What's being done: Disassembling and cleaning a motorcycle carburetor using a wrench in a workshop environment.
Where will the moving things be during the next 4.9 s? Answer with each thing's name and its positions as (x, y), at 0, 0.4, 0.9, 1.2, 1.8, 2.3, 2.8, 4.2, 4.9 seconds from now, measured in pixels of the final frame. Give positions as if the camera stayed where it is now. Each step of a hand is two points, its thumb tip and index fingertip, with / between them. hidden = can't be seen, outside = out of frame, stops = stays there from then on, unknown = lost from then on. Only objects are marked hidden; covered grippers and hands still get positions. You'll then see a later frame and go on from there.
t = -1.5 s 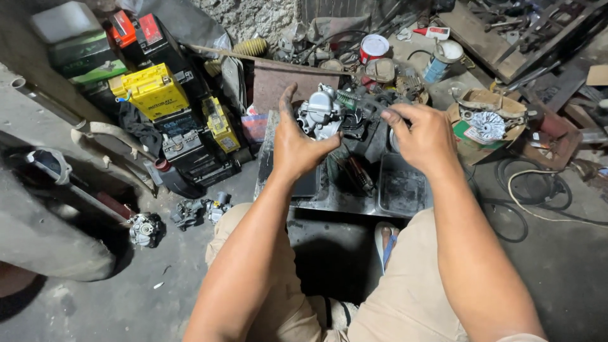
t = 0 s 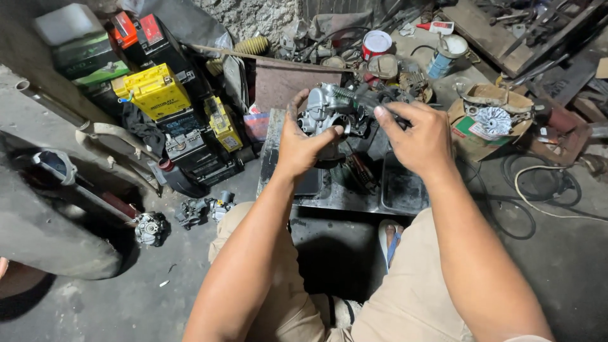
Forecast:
silver carburetor with black cap: (326, 114) (322, 116) (318, 117) (313, 116) (312, 117) (308, 119) (311, 120) (287, 111) (296, 115)
wire brush with dark handle: (371, 105) (374, 105) (373, 110) (373, 105) (378, 99) (371, 112) (377, 109) (356, 119) (342, 123)
left hand: (336, 126)/(302, 90) (331, 118)/(306, 99) (323, 116)/(306, 101) (315, 110)/(305, 100) (309, 107)/(315, 108) (295, 99)/(311, 105) (300, 99)/(316, 105) (263, 98)/(289, 103) (271, 97)/(295, 100)
right hand: (379, 108)/(381, 109) (381, 107)/(388, 107) (376, 113)/(385, 107) (377, 112)/(390, 105) (387, 107)/(397, 104) (379, 118)/(388, 112) (385, 114)/(393, 108) (369, 129)/(374, 123) (358, 140)/(360, 130)

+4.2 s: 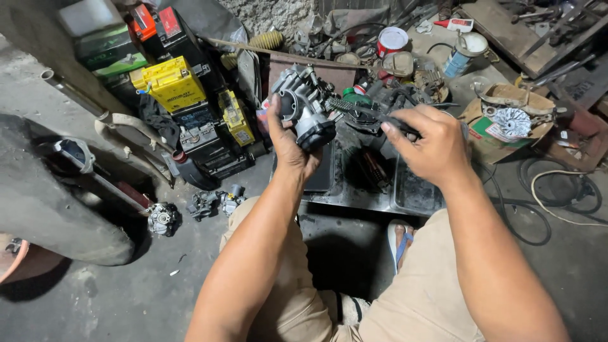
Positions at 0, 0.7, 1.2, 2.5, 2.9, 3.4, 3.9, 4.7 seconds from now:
silver carburetor with black cap: (303, 106) (312, 111) stops
wire brush with dark handle: (372, 116) (358, 120) (356, 121) (354, 119) (356, 119) (357, 120) (357, 120) (349, 123)
left hand: (279, 92)/(305, 98) (287, 92)/(311, 95) (297, 94)/(310, 94) stops
right hand: (386, 126)/(390, 120) (373, 137)/(376, 127) (369, 140)/(375, 138) (367, 134)/(374, 131) (368, 137)/(375, 128) (367, 136)/(376, 128) (370, 136)/(377, 130) (362, 139)/(367, 143)

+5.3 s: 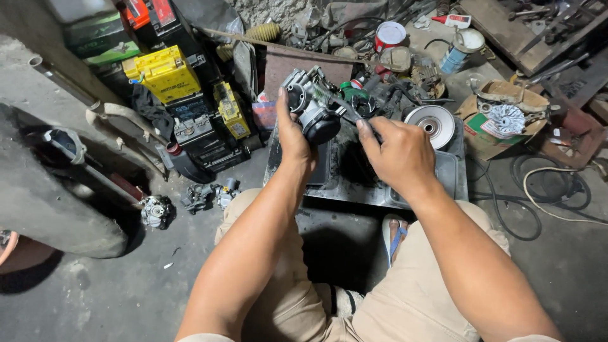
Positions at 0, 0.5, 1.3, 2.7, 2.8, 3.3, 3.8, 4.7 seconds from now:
left hand: (282, 82)/(312, 89) (290, 82)/(307, 86) (278, 82)/(296, 83) (286, 90)/(300, 93) (292, 89)/(304, 91) (291, 89)/(301, 92) (295, 97)/(304, 107) (296, 93)/(301, 103)

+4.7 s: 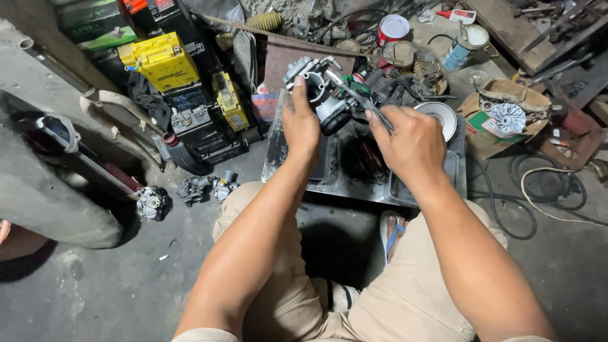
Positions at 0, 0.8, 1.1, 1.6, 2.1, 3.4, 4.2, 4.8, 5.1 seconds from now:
silver carburetor with black cap: (321, 95) (313, 93) (310, 91) (317, 92) (326, 92) (315, 101) (316, 103) (307, 92) (303, 86)
wire brush with dark handle: (361, 100) (359, 108) (358, 106) (373, 92) (387, 84) (372, 100) (382, 90) (333, 167) (359, 126)
left hand: (299, 82)/(304, 94) (284, 80)/(297, 87) (284, 78)/(293, 85) (289, 66)/(317, 74) (297, 76)/(321, 80) (287, 65)/(318, 83) (303, 73)/(324, 86) (292, 77)/(308, 84) (286, 74)/(302, 84)
right hand: (371, 119)/(379, 116) (368, 124)/(379, 120) (371, 124)/(379, 128) (385, 108)/(386, 117) (400, 102)/(398, 112) (387, 110)/(389, 109) (397, 109)/(395, 110) (344, 169)/(350, 165) (369, 130)/(369, 125)

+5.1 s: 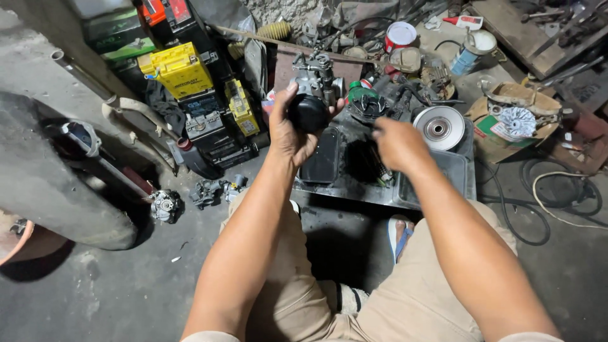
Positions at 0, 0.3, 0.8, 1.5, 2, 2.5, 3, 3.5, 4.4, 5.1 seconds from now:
silver carburetor with black cap: (313, 92) (322, 99) (334, 105) (331, 104) (332, 104) (336, 108) stops
wire brush with dark handle: (367, 130) (387, 88) (387, 96) (382, 100) (387, 94) (377, 96) (388, 97) (378, 96) (392, 93) (391, 96)
left hand: (298, 81)/(313, 90) (301, 86)/(330, 91) (309, 93)/(343, 101) (310, 91)/(343, 99) (310, 87)/(339, 101) (313, 89)/(339, 103) (311, 84)/(339, 100) (314, 89)/(342, 100) (309, 93)/(345, 94) (311, 96)/(347, 98)
right hand: (377, 134)/(377, 129) (402, 95)/(408, 103) (397, 102)/(409, 106) (389, 108)/(414, 108) (392, 103)/(415, 107) (389, 103)/(404, 111) (401, 100)/(414, 109) (392, 103)/(406, 111) (403, 97)/(416, 110) (402, 100)/(420, 108)

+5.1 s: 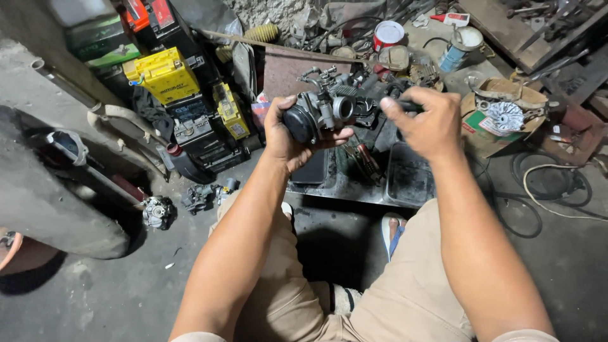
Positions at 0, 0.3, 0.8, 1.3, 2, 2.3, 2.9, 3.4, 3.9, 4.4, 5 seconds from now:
silver carburetor with black cap: (318, 108) (320, 109) (318, 108) (330, 103) (326, 97) (329, 97) (328, 96) (333, 97) (333, 98) (331, 95) (328, 104)
wire brush with dark handle: (372, 96) (375, 96) (377, 97) (376, 84) (377, 85) (385, 86) (388, 80) (392, 79) (391, 79) (394, 81) (389, 80)
left hand: (292, 98)/(328, 98) (295, 98)/(329, 100) (294, 97)/(331, 99) (318, 116)/(318, 107) (328, 119)/(309, 75) (330, 126)/(310, 69) (327, 128)/(308, 68) (327, 128)/(309, 68) (331, 130)/(314, 70) (332, 128)/(312, 68) (285, 88)/(316, 69)
right hand: (383, 100)/(402, 107) (384, 97)/(401, 103) (387, 95)/(403, 104) (386, 92)/(402, 105) (387, 94)/(402, 107) (395, 95)/(411, 105) (401, 91)/(420, 98) (401, 91)/(424, 101) (400, 91)/(424, 97) (404, 92)/(430, 98) (397, 90)/(421, 101)

